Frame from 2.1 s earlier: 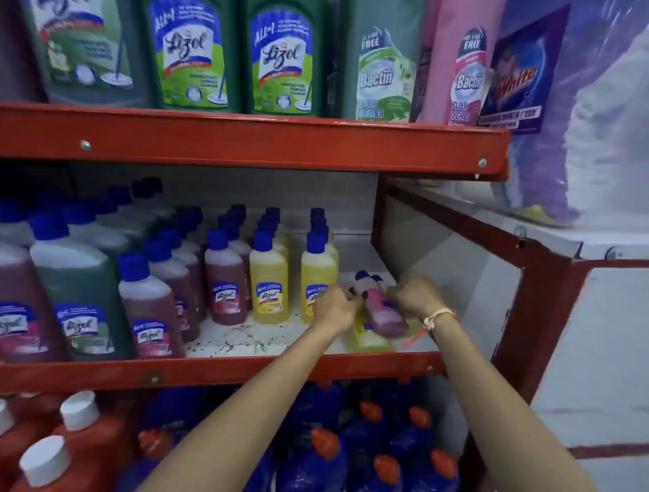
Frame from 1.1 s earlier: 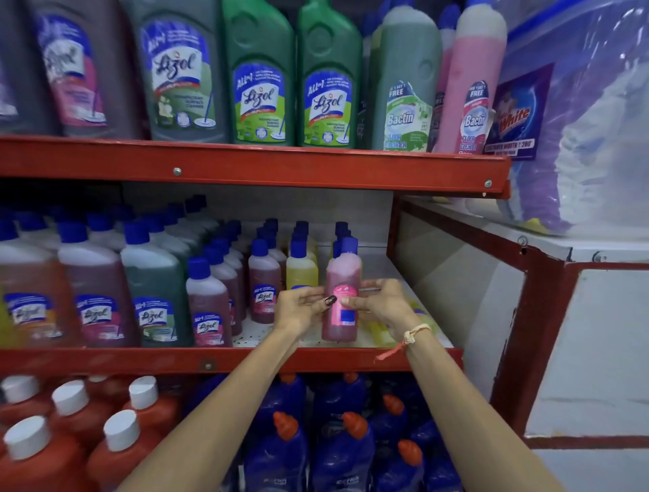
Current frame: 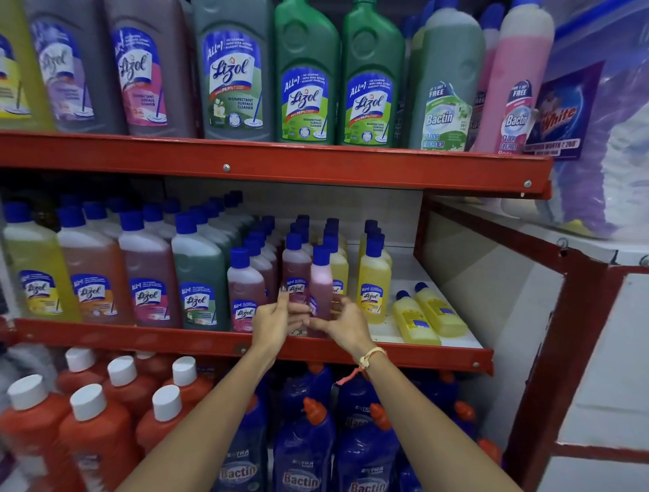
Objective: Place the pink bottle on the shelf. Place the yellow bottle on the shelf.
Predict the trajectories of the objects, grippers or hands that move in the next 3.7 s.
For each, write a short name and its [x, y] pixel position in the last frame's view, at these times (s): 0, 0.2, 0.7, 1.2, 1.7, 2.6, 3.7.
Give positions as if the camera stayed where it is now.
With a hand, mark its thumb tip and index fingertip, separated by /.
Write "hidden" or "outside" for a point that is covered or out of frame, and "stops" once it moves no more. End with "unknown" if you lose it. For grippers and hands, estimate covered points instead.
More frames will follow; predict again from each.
small pink Lizol bottle with blue cap: [320, 291] [314, 295] [299, 289] stops
small yellow Lizol bottle with blue cap: [413, 321] [413, 321] [413, 321] [413, 321] [415, 318] [363, 293] [347, 294]
left hand: [287, 291]/[308, 310] [278, 296]/[298, 307] [273, 294]/[288, 304] [318, 315]/[323, 309] [412, 321]/[398, 325] [351, 309]/[345, 291] [308, 291]/[337, 308]
right hand: [304, 321]/[326, 301] [305, 320]/[317, 304] [291, 313]/[309, 294] [356, 303]/[353, 302] [421, 313]/[431, 298] [358, 308]/[375, 293] [337, 312]/[355, 298]

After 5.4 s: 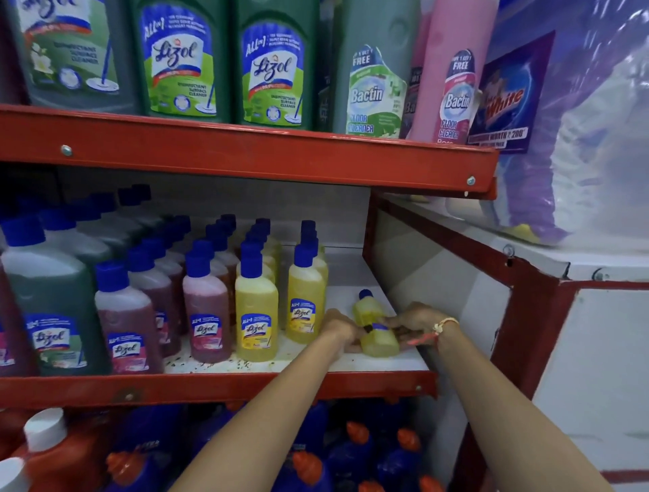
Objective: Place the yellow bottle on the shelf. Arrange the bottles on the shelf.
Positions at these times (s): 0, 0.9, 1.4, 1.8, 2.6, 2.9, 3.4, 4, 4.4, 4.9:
small pink Lizol bottle with blue cap: [206, 311] [206, 311] [206, 311] [206, 311] [204, 312] [203, 313] [178, 326] stops
small yellow Lizol bottle with blue cap: [374, 325] [332, 320] [314, 319] [311, 317] stops
left hand: [371, 336]/[363, 330] [321, 341]/[320, 324] [284, 352]/[299, 319] [288, 342]/[296, 318] [169, 335]/[173, 321] [169, 329]/[198, 337] [150, 354]/[178, 372] [149, 356]/[172, 350] [181, 365]/[204, 382] [214, 316]/[255, 324]
right hand: [374, 325]/[388, 330] [331, 338]/[344, 314] [319, 334]/[324, 314] [317, 329]/[321, 312] [210, 334]/[204, 337] [220, 324]/[192, 348] [198, 347]/[182, 384] [196, 342]/[179, 384] [238, 349]/[224, 365] [263, 325]/[252, 336]

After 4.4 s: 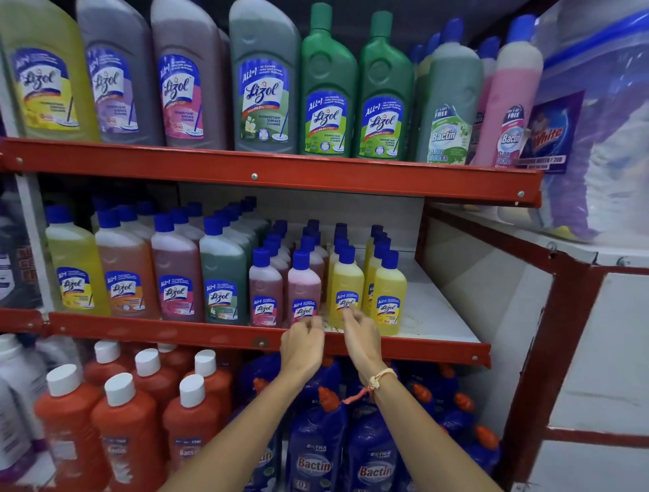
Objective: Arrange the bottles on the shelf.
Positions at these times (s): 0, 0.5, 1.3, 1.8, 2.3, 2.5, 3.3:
left hand: [313, 316]/[324, 331] [328, 287]/[351, 297] [323, 306]/[345, 318] [324, 303]/[346, 320] [370, 299]/[381, 307] [376, 298]/[391, 316] [380, 311]/[391, 327]
right hand: [347, 309]/[336, 321] [359, 297]/[348, 306] [360, 301]/[346, 324] [367, 305]/[347, 325] [419, 302]/[403, 322] [410, 300]/[390, 318] [407, 308]/[391, 329]

